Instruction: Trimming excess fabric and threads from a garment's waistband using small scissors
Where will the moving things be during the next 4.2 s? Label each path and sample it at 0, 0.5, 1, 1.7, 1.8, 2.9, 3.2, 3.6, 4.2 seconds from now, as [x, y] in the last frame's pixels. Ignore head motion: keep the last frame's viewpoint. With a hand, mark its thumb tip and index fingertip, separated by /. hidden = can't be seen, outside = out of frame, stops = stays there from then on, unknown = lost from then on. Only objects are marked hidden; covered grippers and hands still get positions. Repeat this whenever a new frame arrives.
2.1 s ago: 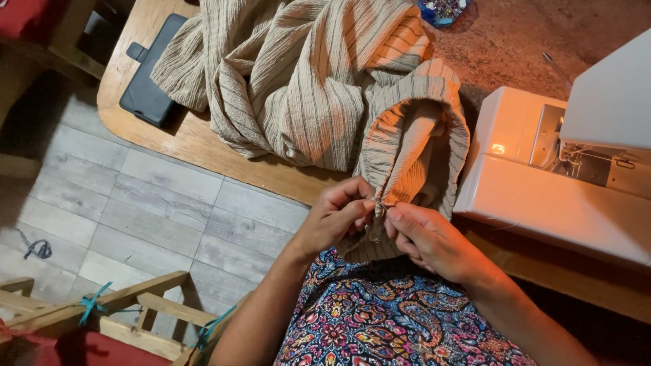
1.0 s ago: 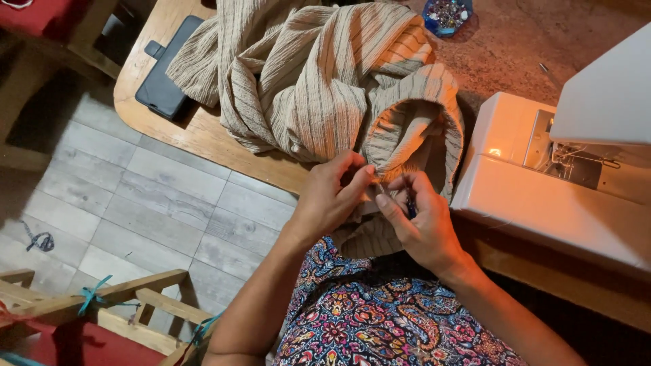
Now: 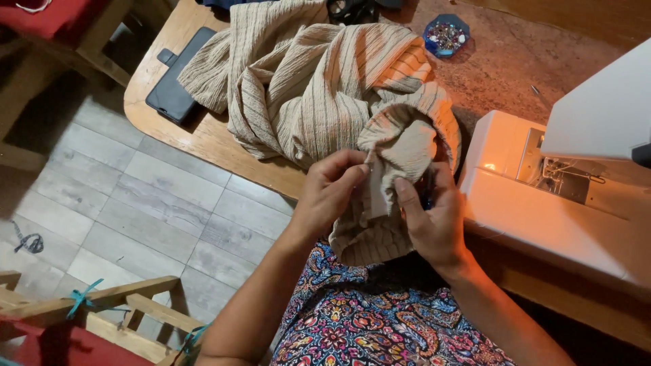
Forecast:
small blue-handled thread scissors: [428, 187] [429, 193] [428, 193] [412, 235] [406, 232] [393, 241] stops
left hand: [365, 167]/[373, 164] [357, 171]/[360, 172] [368, 175]/[362, 174] [369, 207]/[363, 160] [372, 210]/[351, 161] [359, 202]/[356, 205] [360, 207]/[363, 212] stops
right hand: [396, 174]/[410, 185] [404, 182]/[412, 172] [409, 182]/[425, 172] [401, 221]/[376, 202] [395, 210]/[369, 194] [388, 213]/[364, 232] [388, 219]/[369, 237] stops

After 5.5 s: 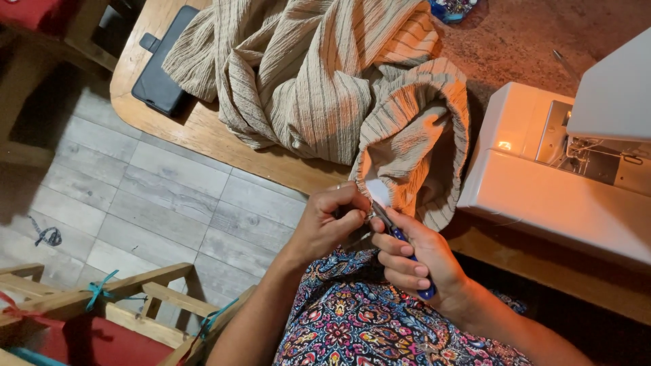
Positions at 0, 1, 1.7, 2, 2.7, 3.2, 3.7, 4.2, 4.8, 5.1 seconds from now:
small blue-handled thread scissors: [399, 238] [401, 234] [410, 229] [420, 249] [426, 166] [359, 117] [408, 244] [415, 246] [415, 241] [414, 240]
left hand: [360, 211]/[367, 217] [366, 194]/[350, 194] [371, 193]/[372, 196] [365, 198]/[369, 200] [363, 210]/[367, 214] [372, 214]/[371, 219] [376, 210]/[374, 216] stops
right hand: [388, 208]/[380, 227] [392, 202]/[379, 222] [404, 200]/[396, 229] [416, 218]/[394, 243] [400, 164]/[409, 139] [378, 113]/[344, 98] [414, 208]/[369, 243] [405, 214]/[395, 245] stops

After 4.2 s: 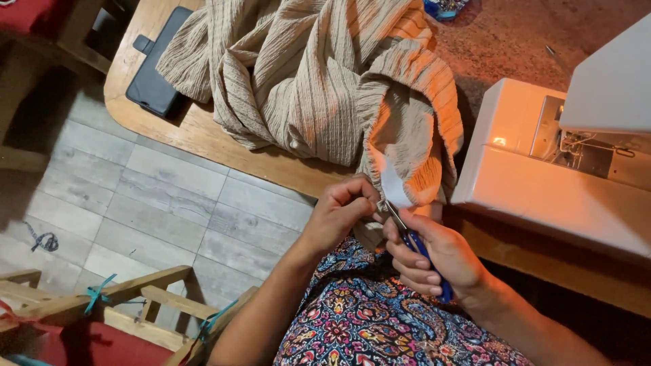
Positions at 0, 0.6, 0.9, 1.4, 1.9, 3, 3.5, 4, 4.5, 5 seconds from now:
small blue-handled thread scissors: [413, 242] [413, 238] [412, 237] [411, 236] [409, 236] [414, 229] [414, 225] [422, 247] [420, 239] [419, 237]
left hand: [374, 204]/[374, 210] [373, 202]/[374, 208] [373, 204]/[373, 210] [373, 204]/[374, 210] [375, 207]/[374, 212] [380, 192]/[370, 189] [385, 187]/[377, 187] [376, 202]/[382, 202] stops
right hand: [403, 211]/[393, 242] [401, 208]/[394, 239] [401, 207]/[394, 238] [400, 207]/[394, 238] [399, 206]/[393, 237] [411, 195]/[390, 223] [412, 194]/[391, 220] [412, 215]/[403, 251] [411, 208]/[403, 240] [409, 207]/[403, 238]

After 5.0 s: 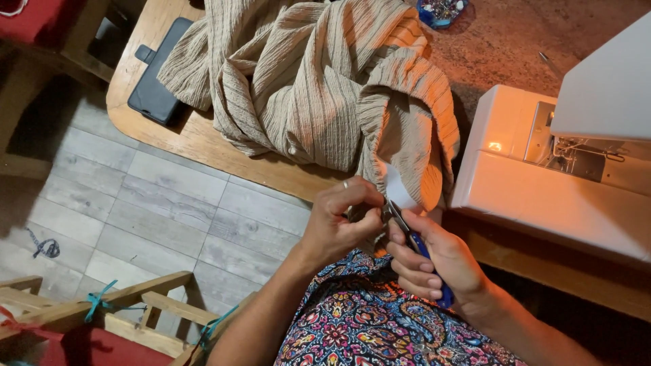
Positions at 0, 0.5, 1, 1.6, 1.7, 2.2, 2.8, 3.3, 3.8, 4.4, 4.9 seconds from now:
small blue-handled thread scissors: [416, 242] [414, 242] [414, 241] [413, 243] [413, 243] [416, 242] [413, 240] [417, 239] [429, 207] [431, 214] [444, 229]
left hand: [375, 208]/[381, 212] [375, 209]/[380, 213] [376, 209]/[379, 212] [378, 211]/[378, 212] [377, 210]/[377, 211] [373, 209]/[373, 210] [372, 211]/[372, 212] [367, 209]/[366, 211] [378, 224]/[374, 225] [386, 208]/[385, 208] [387, 227]/[384, 231]
right hand: [406, 212]/[400, 242] [404, 211]/[400, 241] [402, 210]/[398, 240] [401, 213]/[399, 242] [401, 214]/[400, 243] [405, 212]/[402, 242] [400, 210]/[398, 241] [410, 206]/[402, 240] [395, 200]/[404, 179] [401, 205]/[410, 189] [410, 221]/[426, 194]

